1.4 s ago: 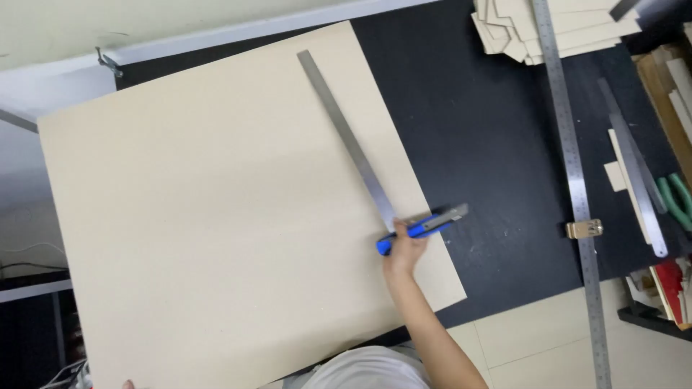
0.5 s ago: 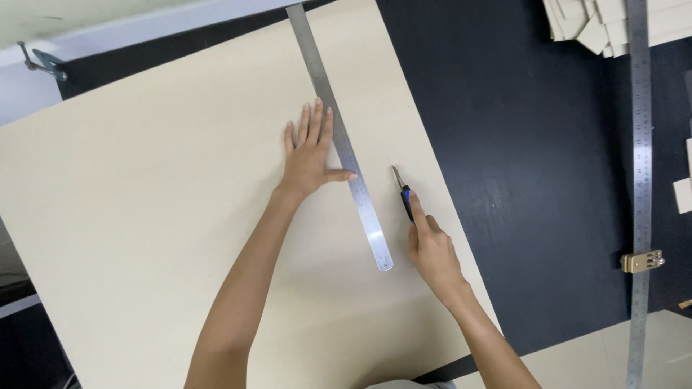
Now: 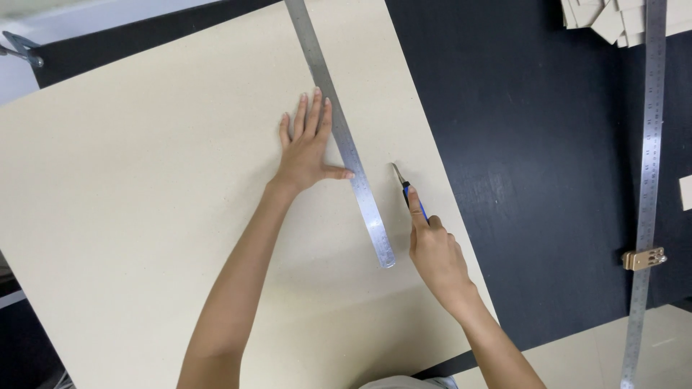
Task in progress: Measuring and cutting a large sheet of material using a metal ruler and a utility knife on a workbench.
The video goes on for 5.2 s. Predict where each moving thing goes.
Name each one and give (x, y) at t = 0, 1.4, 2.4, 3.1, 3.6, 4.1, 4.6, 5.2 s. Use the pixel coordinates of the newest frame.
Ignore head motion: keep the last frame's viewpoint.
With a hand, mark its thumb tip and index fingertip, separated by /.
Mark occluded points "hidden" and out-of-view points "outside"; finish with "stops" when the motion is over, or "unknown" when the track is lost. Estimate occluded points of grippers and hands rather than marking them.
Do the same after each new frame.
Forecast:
short steel ruler: (341, 130) (364, 104) stops
blue utility knife: (412, 199) (411, 203) (357, 23) outside (420, 185) (346, 7) (349, 18) (343, 3)
left hand: (357, 177)/(331, 102) (376, 161)/(349, 79) stops
right hand: (420, 230)/(412, 192) (423, 239)/(408, 195) (364, 38)/(359, 11) (355, 20)/outside (444, 211)/(423, 180) (357, 27)/outside (362, 38)/(348, 6) (353, 27)/outside

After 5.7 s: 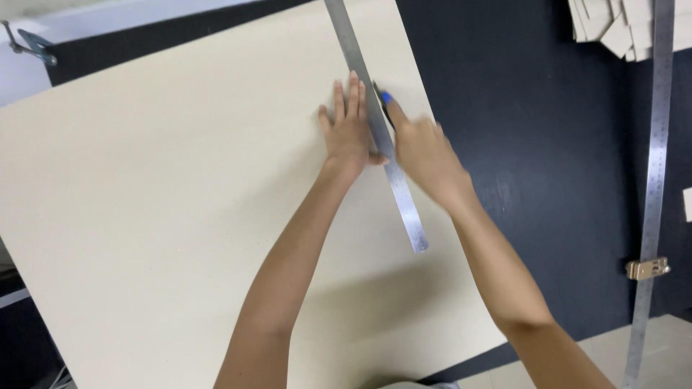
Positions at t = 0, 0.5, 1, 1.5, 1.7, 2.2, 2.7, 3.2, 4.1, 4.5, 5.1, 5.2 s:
short steel ruler: (375, 117) (375, 117) (375, 117) (375, 117) (375, 117) (375, 117) (375, 117) (375, 117) (375, 117) (375, 117) (401, 200) (412, 235)
blue utility knife: (387, 106) (447, 181) outside (360, 24) (388, 108) (425, 114) (362, 33) (410, 76) (348, 7) (395, 129) (491, 266) (485, 308)
left hand: (383, 165)/(359, 83) (382, 163)/(359, 83) (385, 163)/(359, 83) (383, 165)/(359, 83) (383, 165)/(360, 85) (383, 163)/(361, 87) (382, 163)/(360, 86) (383, 166)/(358, 86) (384, 165)/(360, 83) (385, 161)/(361, 86) (404, 242)/(387, 169) (412, 272)/(396, 199)
right hand: (411, 135)/(387, 104) (456, 196)/(441, 168) (362, 22)/outside (381, 46)/(359, 18) (404, 139)/(387, 108) (429, 142)/(420, 112) (376, 58)/(363, 34) (419, 101)/(409, 69) (365, 28)/(352, 1) (411, 149)/(395, 122) (500, 300)/(501, 264) (493, 335)/(493, 301)

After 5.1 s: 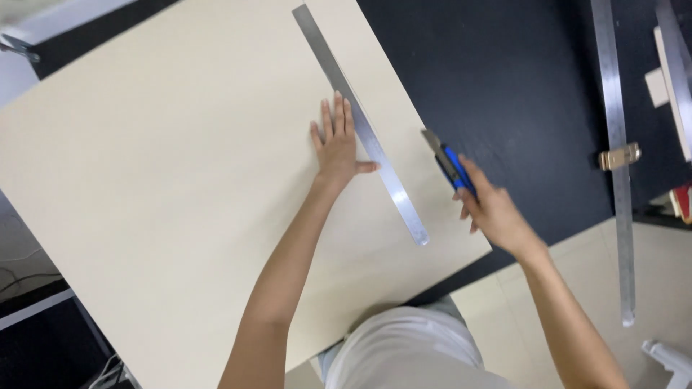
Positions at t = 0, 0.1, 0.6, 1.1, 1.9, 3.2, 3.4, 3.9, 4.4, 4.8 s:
short steel ruler: (360, 124) (374, 154) (389, 188) (394, 188) (395, 183) stops
blue utility knife: (451, 166) (456, 210) (468, 285) (471, 286) (472, 286) (475, 236) (402, 142) (411, 139) (410, 176) (491, 313)
left hand: (377, 172)/(347, 104) (389, 197)/(360, 130) (405, 234)/(376, 169) (410, 231)/(379, 168) (413, 228)/(381, 164) stops
right hand: (463, 195)/(460, 163) (467, 233)/(462, 202) (481, 316)/(472, 288) (485, 323)/(470, 291) (502, 329)/(472, 285) (487, 265)/(479, 231) (418, 172)/(408, 142) (422, 166)/(416, 136) (437, 204)/(410, 172) (517, 343)/(493, 306)

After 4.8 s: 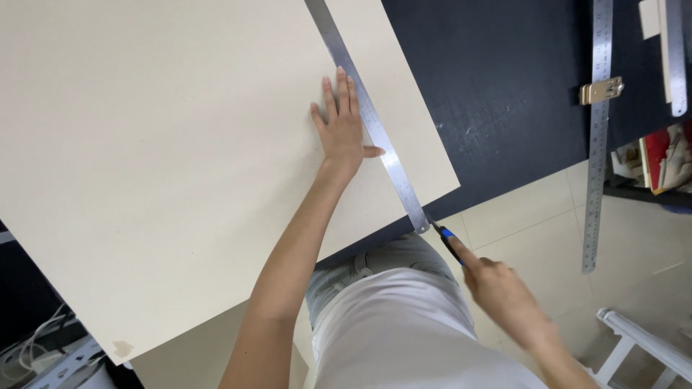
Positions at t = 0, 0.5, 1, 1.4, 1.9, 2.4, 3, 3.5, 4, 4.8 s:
blue utility knife: (449, 240) (350, 43) (420, 188) (418, 122) (360, 66) (451, 245) (354, 60) (440, 98) (503, 90) (408, 162)
long cream cardboard strip: hidden hidden hidden hidden hidden hidden hidden (379, 57) (400, 41) (540, 71)
right hand: (471, 268)/(451, 233) (369, 72)/(357, 38) (449, 223)/(423, 183) (432, 158)/(420, 120) (379, 101)/(363, 72) (472, 275)/(451, 241) (366, 89)/(354, 59) (440, 138)/(457, 137) (464, 132)/(493, 113) (403, 197)/(416, 181)

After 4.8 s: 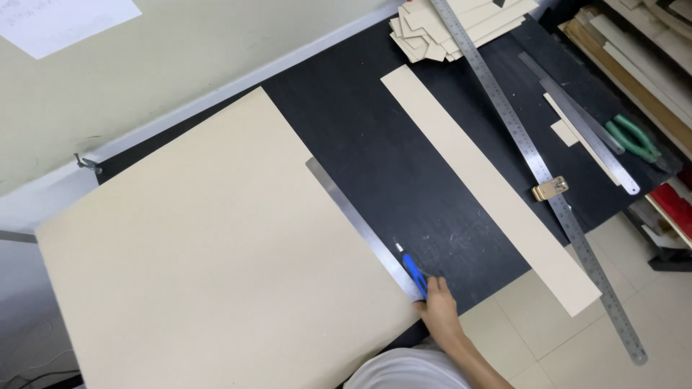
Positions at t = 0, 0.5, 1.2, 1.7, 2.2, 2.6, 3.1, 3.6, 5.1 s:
large cream cardboard sheet: hidden hidden (299, 240) (308, 238) (317, 227) (313, 225) stops
short steel ruler: (364, 229) (483, 187) (470, 165) stops
blue utility knife: (414, 271) (556, 245) (560, 200) (593, 209) (633, 222) outside (618, 242) (452, 268) (448, 257)
long steel ruler with brass stop: (526, 146) (526, 146) (526, 146) (519, 146) (547, 158) (572, 177) (454, 290) (350, 278) (371, 328)
right hand: (417, 304)/(426, 287) (515, 263)/(532, 264) (544, 227)/(568, 228) (563, 225)/(577, 238) (578, 241)/(608, 244) (628, 275)/(656, 276) (593, 291)/(609, 275) (483, 269)/(469, 251) (460, 282)/(473, 269)

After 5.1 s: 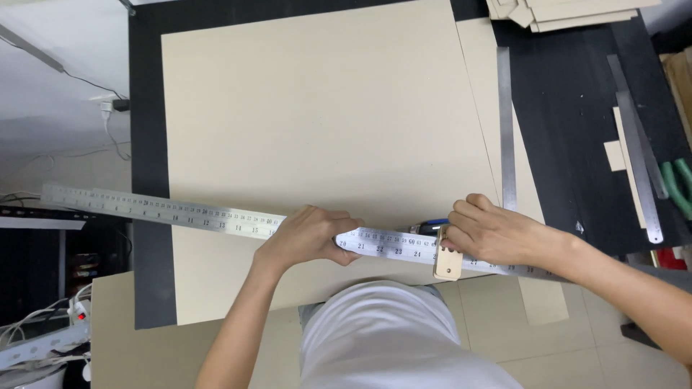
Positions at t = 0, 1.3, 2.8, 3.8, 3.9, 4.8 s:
long steel ruler with brass stop: (343, 238) (343, 247) (351, 225) (350, 205) (350, 205) (349, 213)
green-handled pliers: (680, 189) (680, 189) (688, 182) (490, 208) (456, 209) (474, 215)
left hand: (355, 254)/(362, 230) (354, 267)/(355, 248) (344, 240)/(344, 221) (419, 195)/(429, 192) (441, 215)/(450, 200) (370, 227)/(369, 204)
right hand: (446, 244)/(464, 237) (445, 243)/(463, 240) (664, 200)/outside (492, 205)/(481, 218) (452, 213)/(445, 228) (481, 221)/(470, 225)

